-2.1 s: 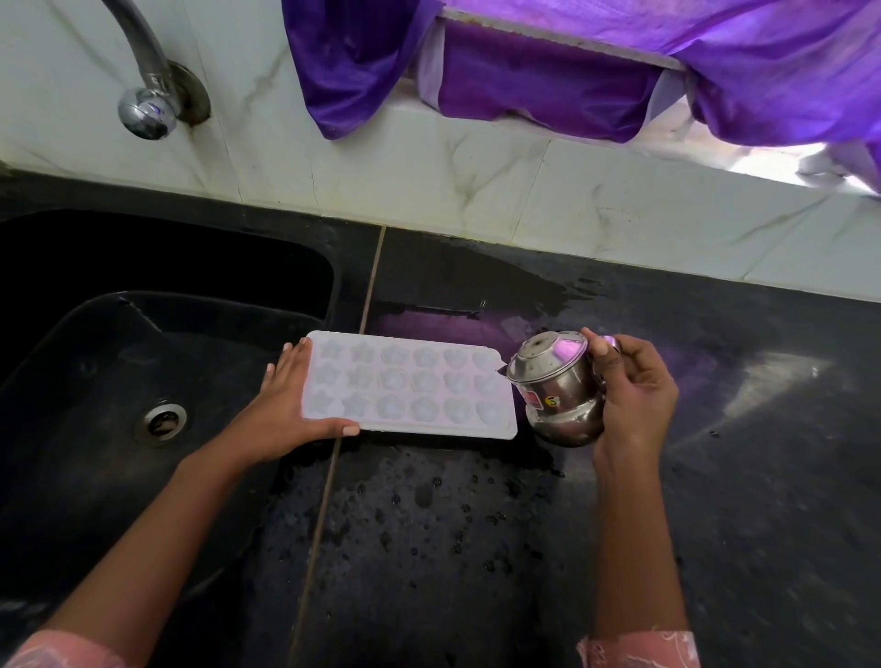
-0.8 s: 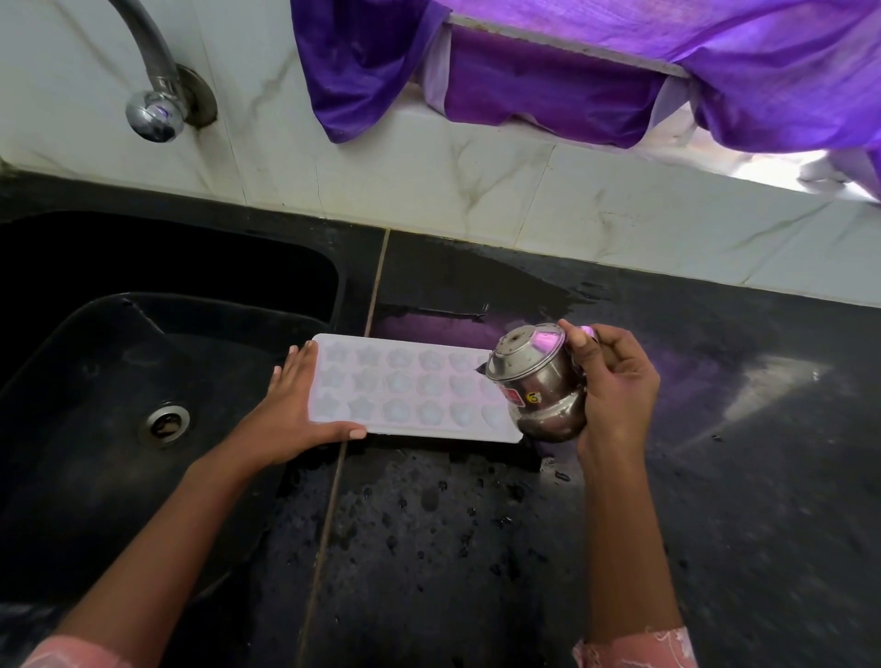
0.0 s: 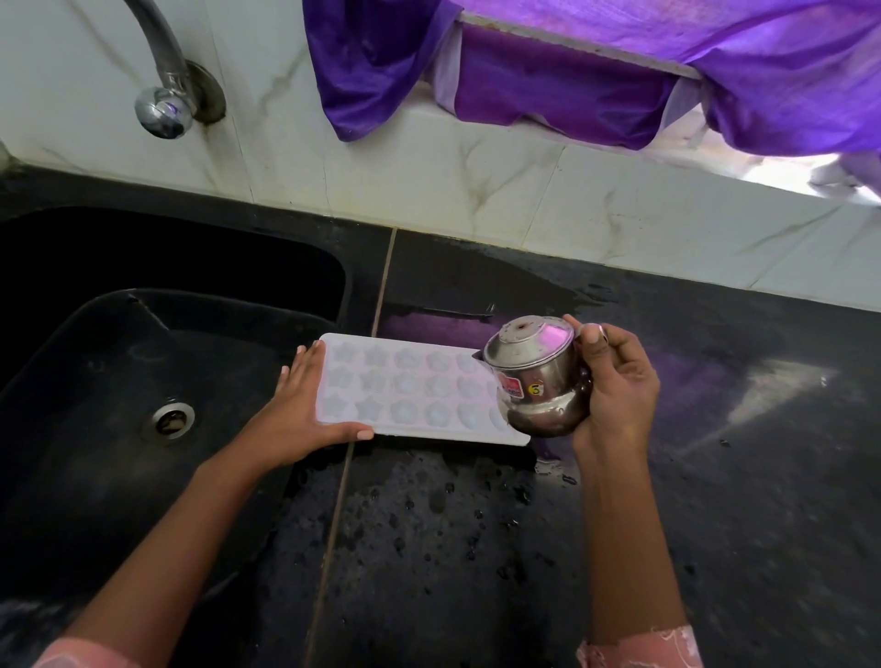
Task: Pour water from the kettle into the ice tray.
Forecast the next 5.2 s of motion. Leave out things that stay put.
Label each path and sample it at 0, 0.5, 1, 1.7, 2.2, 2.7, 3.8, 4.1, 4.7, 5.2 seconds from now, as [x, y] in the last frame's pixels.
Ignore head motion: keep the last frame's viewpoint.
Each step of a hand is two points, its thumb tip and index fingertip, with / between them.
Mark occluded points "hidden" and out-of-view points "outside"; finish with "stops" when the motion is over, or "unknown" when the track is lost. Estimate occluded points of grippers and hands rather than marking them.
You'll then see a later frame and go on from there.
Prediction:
small steel kettle: [538, 376] [517, 375] [518, 369] [501, 365] [478, 364] [479, 357] [442, 354] [443, 349] [432, 352] [404, 350]
right hand: [586, 325]/[586, 328] [553, 319]/[561, 320] [547, 313]/[559, 311] [535, 314]/[542, 313] [499, 312]/[508, 312] [500, 303]/[508, 302] [459, 298]/[469, 296] [459, 294]/[469, 291] [458, 297]/[462, 296] [417, 295]/[426, 294]

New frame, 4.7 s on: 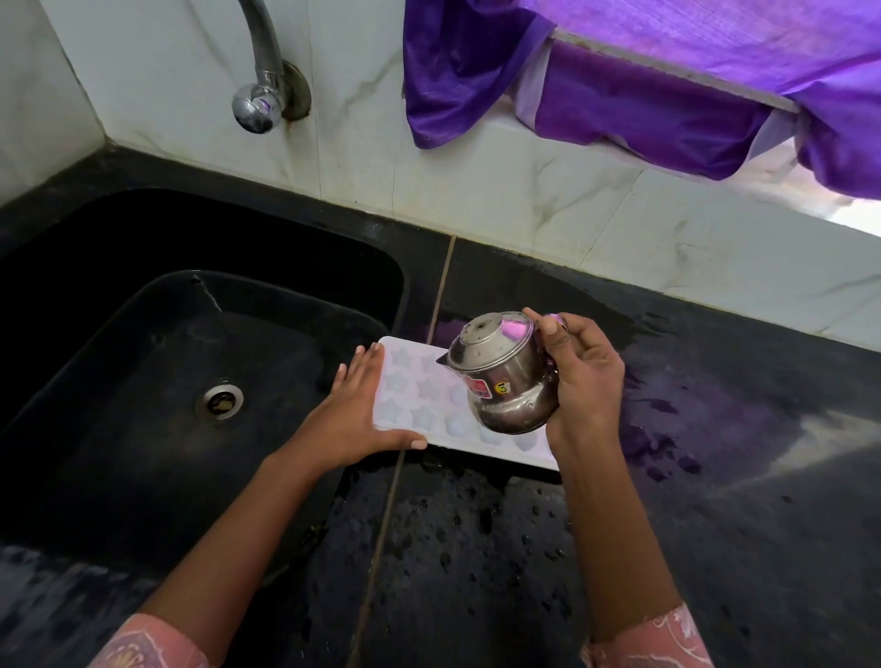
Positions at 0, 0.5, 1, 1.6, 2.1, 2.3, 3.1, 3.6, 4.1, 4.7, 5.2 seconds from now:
small steel kettle: [504, 372] [474, 366] [476, 358] [502, 369] [618, 419] [645, 435] [652, 453] [655, 450] [635, 447] [630, 442] [606, 435]
right hand: [539, 320]/[541, 318] [494, 312]/[503, 312] [493, 303]/[502, 303] [542, 319]/[546, 318] [673, 369]/[669, 371] [700, 389]/[697, 388] [681, 404]/[698, 402] [710, 409]/[703, 401] [672, 395]/[678, 394] [666, 391]/[675, 391] [644, 386]/[651, 382]

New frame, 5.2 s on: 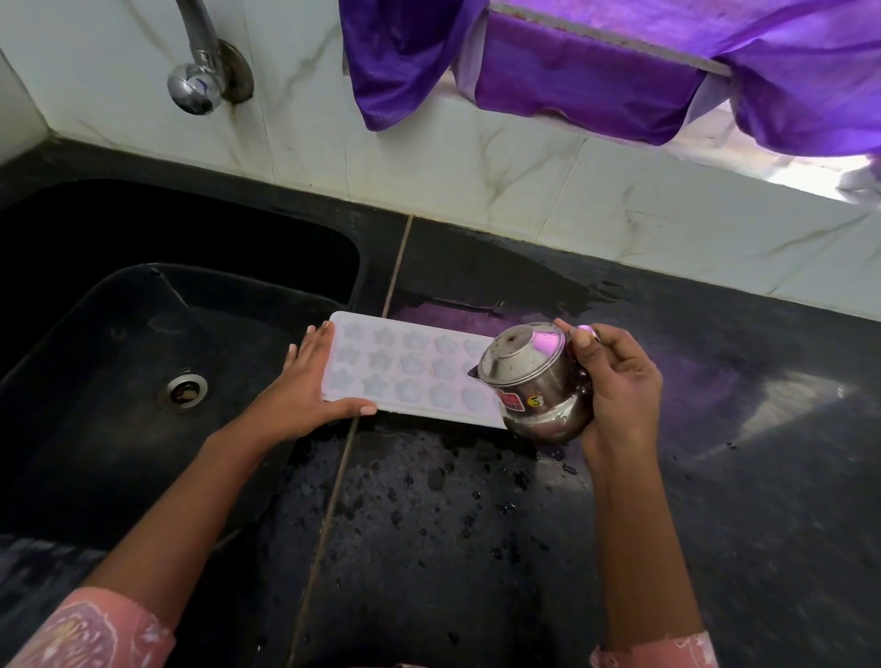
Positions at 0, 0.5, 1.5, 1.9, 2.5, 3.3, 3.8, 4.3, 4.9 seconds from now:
small steel kettle: [537, 383] [522, 378] [513, 373] [489, 372] [485, 364] [457, 361] [447, 359] [448, 352] [438, 349]
right hand: [570, 333]/[576, 328] [547, 328]/[555, 322] [549, 322]/[550, 319] [513, 318]/[519, 313] [502, 310]/[509, 305] [481, 308]/[489, 304] [461, 305]/[468, 302] [463, 298]/[471, 295] [463, 295]/[470, 292]

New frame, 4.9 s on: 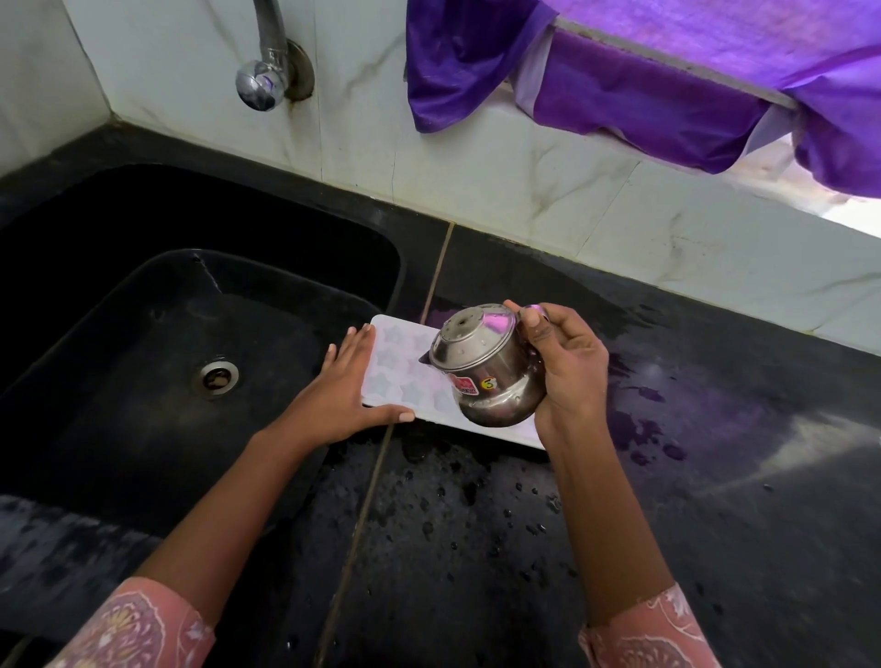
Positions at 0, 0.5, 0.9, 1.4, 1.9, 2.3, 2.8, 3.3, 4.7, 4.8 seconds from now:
small steel kettle: [489, 365] [461, 362] [457, 358] [456, 355] [459, 361] [468, 348] [485, 303] [488, 271] [477, 279] [477, 279]
left hand: [416, 410]/[377, 319] [415, 410]/[373, 320] [422, 415]/[374, 320] [417, 412]/[373, 321] [419, 409]/[370, 318] [458, 362]/[449, 314] [483, 325]/[466, 275] [482, 290]/[471, 244] [460, 333]/[419, 268] [457, 347]/[408, 276]
right hand: [520, 314]/[527, 311] [475, 311]/[484, 307] [471, 307]/[480, 301] [473, 302]/[482, 297] [502, 312]/[502, 313] [529, 314]/[518, 310] [538, 289]/[537, 276] [530, 271]/[534, 257] [519, 322]/[551, 297] [508, 347]/[548, 312]

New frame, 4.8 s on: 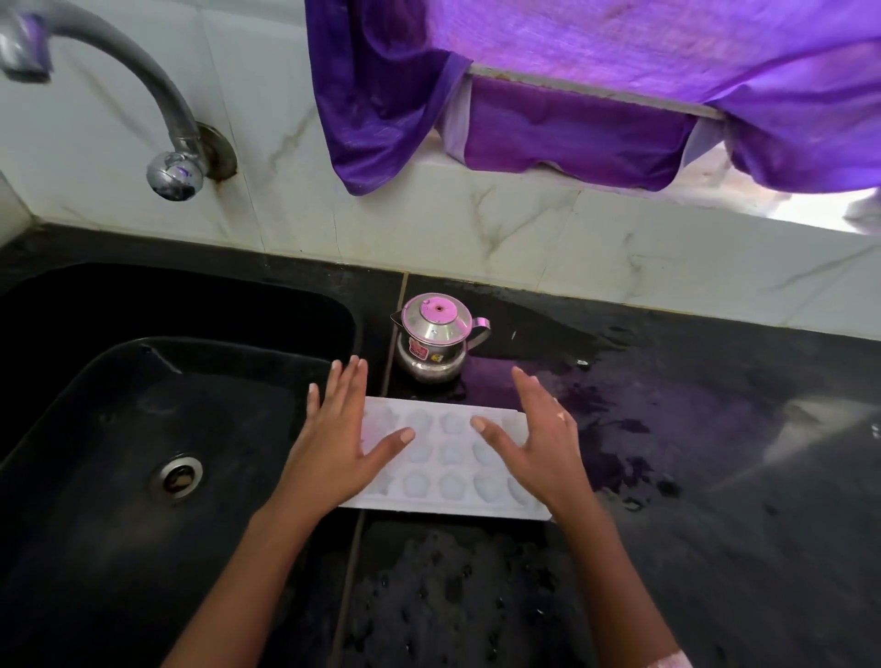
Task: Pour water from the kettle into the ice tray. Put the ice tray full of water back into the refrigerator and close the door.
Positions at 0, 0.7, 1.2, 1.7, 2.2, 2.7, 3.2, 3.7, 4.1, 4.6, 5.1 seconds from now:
white ice tray: [435, 456] [435, 456] [429, 454] [412, 478] [310, 582] outside outside outside hidden hidden hidden
left hand: [412, 435]/[358, 351] [403, 518]/[323, 393] [398, 512]/[335, 401] [373, 544]/[301, 419] outside/[152, 526] outside outside unknown
right hand: [470, 418]/[511, 364] [461, 529]/[531, 412] [459, 515]/[533, 416] [446, 548]/[533, 433] outside/[459, 498] outside/[311, 598] outside outside unknown

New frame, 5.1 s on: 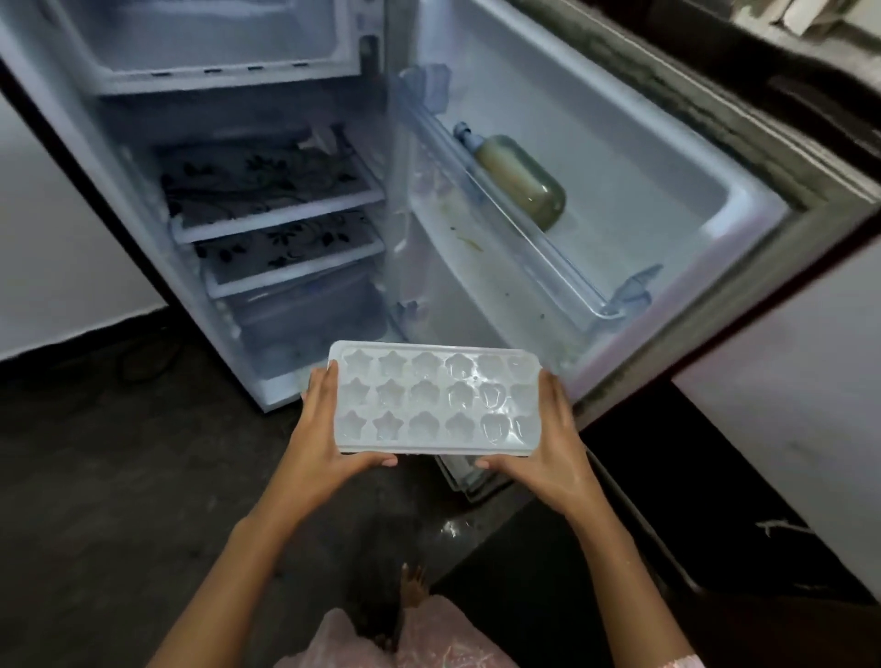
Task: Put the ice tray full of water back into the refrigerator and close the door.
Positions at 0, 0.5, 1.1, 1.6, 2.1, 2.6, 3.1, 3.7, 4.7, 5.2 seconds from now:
white ice tray: [435, 398] [358, 312] [272, 177] [253, 92] [241, 41] [225, 28] [220, 32] stops
left hand: [401, 454]/[337, 347] [334, 366]/[253, 282] [248, 221]/[179, 143] [225, 117]/[168, 61] [210, 69]/[157, 9] [196, 63]/[152, 16] [199, 55]/[155, 20] [176, 28]/outside [266, 190]/[215, 165] [346, 278]/[296, 237]
right hand: [469, 466]/[523, 362] [401, 358]/[425, 263] [303, 206]/[341, 138] [298, 127]/[312, 55] [278, 65]/[285, 10] [259, 44]/outside [257, 51]/[257, 7] [250, 32]/[269, 0] [313, 177]/[330, 149] [390, 262]/[402, 221]

